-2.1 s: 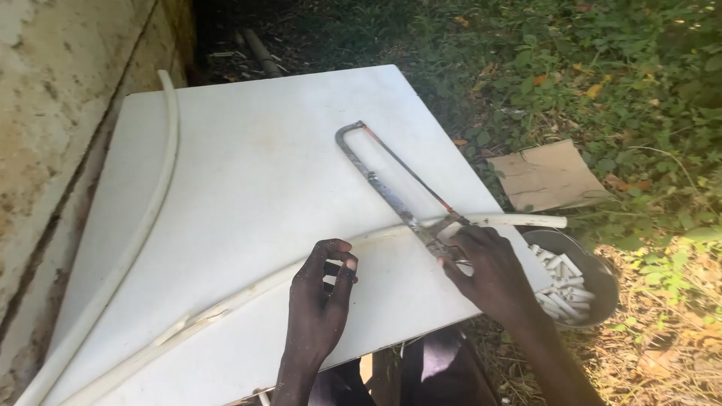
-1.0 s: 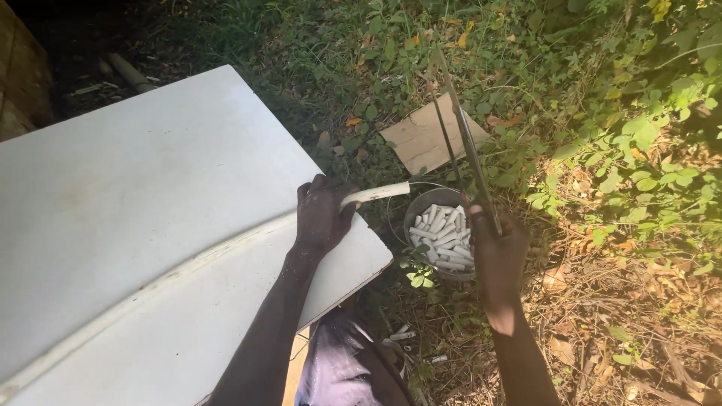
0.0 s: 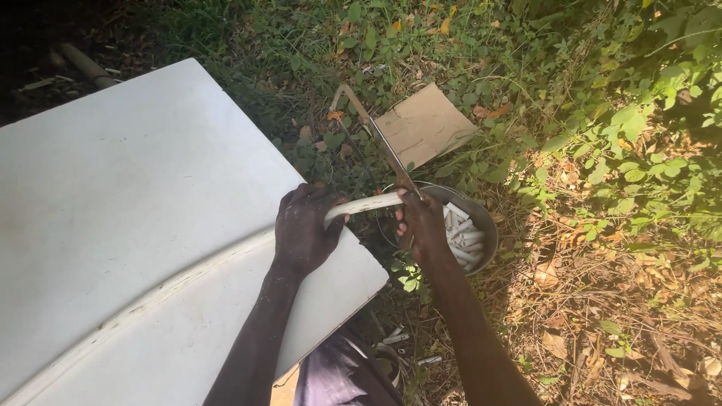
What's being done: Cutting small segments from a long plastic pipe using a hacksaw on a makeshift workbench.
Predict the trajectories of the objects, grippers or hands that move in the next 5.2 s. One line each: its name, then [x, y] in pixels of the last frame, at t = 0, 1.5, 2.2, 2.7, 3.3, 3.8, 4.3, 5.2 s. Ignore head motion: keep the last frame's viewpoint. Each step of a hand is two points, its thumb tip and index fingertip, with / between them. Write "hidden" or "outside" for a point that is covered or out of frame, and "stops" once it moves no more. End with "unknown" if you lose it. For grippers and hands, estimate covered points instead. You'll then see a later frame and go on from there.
metal hacksaw: [389, 156] [394, 160] [450, 167] [386, 209] [382, 211] [392, 226] [405, 234] [392, 199]
long white plastic pipe: [180, 282] [167, 289] [181, 277] [182, 277] [183, 274] [192, 281] [190, 278] [188, 274]
left hand: [345, 217]/[346, 203] [364, 214]/[356, 209] [362, 203]/[347, 210] stops
right hand: [398, 192]/[392, 193] [397, 190]/[397, 190] [453, 240]/[436, 253] [416, 294]/[402, 287] [404, 300]/[409, 337] [415, 317]/[416, 354] [431, 337]/[414, 351] [415, 285]/[408, 298]

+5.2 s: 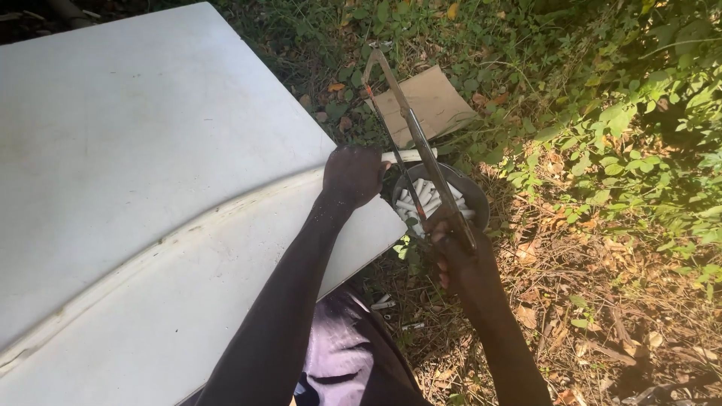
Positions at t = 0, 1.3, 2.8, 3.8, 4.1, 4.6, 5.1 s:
metal hacksaw: [424, 158] [438, 209] [412, 167] [409, 183] [407, 173] [409, 156] [412, 159]
left hand: [382, 167]/[369, 172] [385, 163]/[368, 170] [384, 164]/[368, 174] [386, 166]/[376, 159] [384, 166]/[372, 160] [385, 165]/[369, 162] [387, 165]/[367, 168]
right hand: [438, 238]/[431, 249] [461, 296]/[459, 337] [431, 230]/[417, 262] [420, 272]/[412, 263] [414, 279]/[411, 305] [410, 251]/[403, 279] [408, 257]/[401, 282]

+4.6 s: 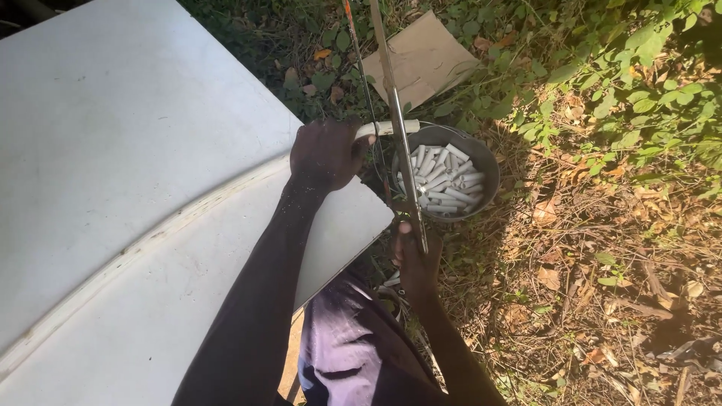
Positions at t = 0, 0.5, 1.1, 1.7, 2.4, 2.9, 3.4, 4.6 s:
metal hacksaw: [395, 124] [400, 126] [403, 133] [412, 140] [430, 141] [428, 103] [248, 161] [260, 179]
short white pipe segment: hidden hidden hidden hidden [399, 134] [388, 148] [395, 145] [380, 141]
left hand: [369, 138]/[353, 137] [370, 139]/[350, 144] [369, 138]/[349, 145] [372, 136]/[354, 134] [369, 143]/[361, 133] [370, 141]/[358, 137] [333, 137]/[322, 138] [367, 138]/[361, 133]
right hand: [406, 232]/[403, 262] [407, 237]/[402, 264] [414, 245]/[405, 267] [430, 229]/[432, 252] [478, 220]/[451, 218] [442, 190]/[419, 190] [320, 200]/[313, 198] [387, 127]/[376, 154]

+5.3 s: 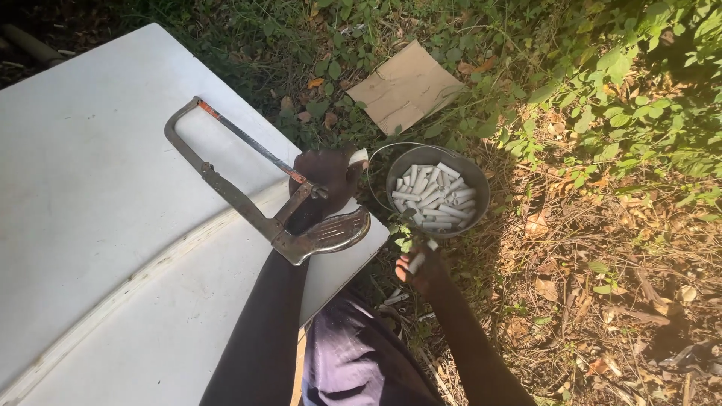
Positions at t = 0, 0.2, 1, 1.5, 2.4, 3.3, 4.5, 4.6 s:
metal hacksaw: [257, 205] [257, 205] [257, 205] [252, 203] [352, 128] [377, 160] [368, 181] [368, 183]
long white plastic pipe: [190, 244] [191, 244] [191, 239] [176, 252] [170, 259] [181, 253] stops
left hand: [358, 165]/[349, 157] [360, 167]/[351, 159] [364, 167]/[350, 162] [359, 168]/[348, 173] [356, 173]/[348, 176] [347, 165]/[340, 168] stops
right hand: [424, 231]/[420, 240] [441, 220]/[433, 225] [401, 166]/[400, 158] [326, 247]/[309, 224] [357, 151]/[363, 175] [422, 250]/[413, 271] [414, 261]/[419, 301] [415, 263]/[421, 303]

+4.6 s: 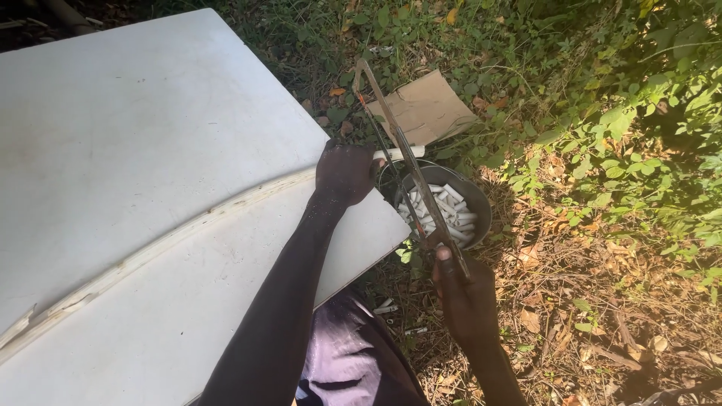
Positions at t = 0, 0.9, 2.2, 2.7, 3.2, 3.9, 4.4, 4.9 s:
metal hacksaw: [413, 174] [415, 175] [422, 194] [440, 211] [412, 153] [425, 176] [412, 150] [409, 156]
long white plastic pipe: [210, 218] [213, 216] [215, 212] [218, 207] [215, 208] [222, 205] stops
right hand: [443, 252]/[440, 291] [439, 246]/[436, 283] [453, 283]/[460, 324] [473, 303]/[481, 352] [434, 219]/[427, 259] [449, 254]/[444, 293] [431, 217]/[422, 251] [434, 228]/[420, 252]

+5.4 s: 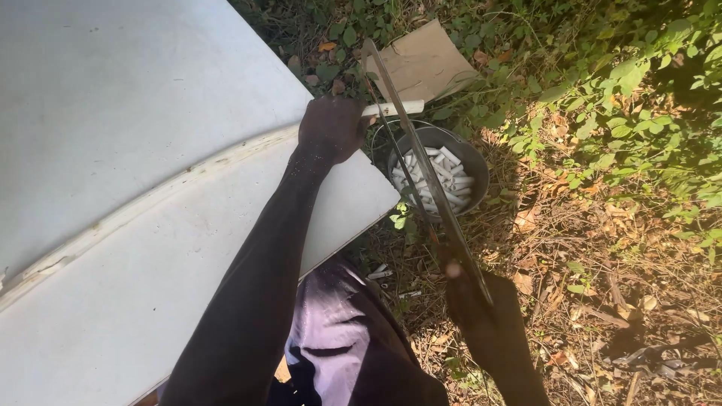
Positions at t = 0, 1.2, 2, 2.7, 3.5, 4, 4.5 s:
metal hacksaw: [425, 171] [414, 154] [402, 184] [398, 159] [394, 118] [396, 144] [405, 170]
right hand: [449, 267]/[452, 313] [435, 243]/[429, 279] [419, 279]/[416, 313] [411, 259]/[405, 285] [397, 221]/[387, 246] [398, 240]/[386, 262] [407, 268]/[413, 295]

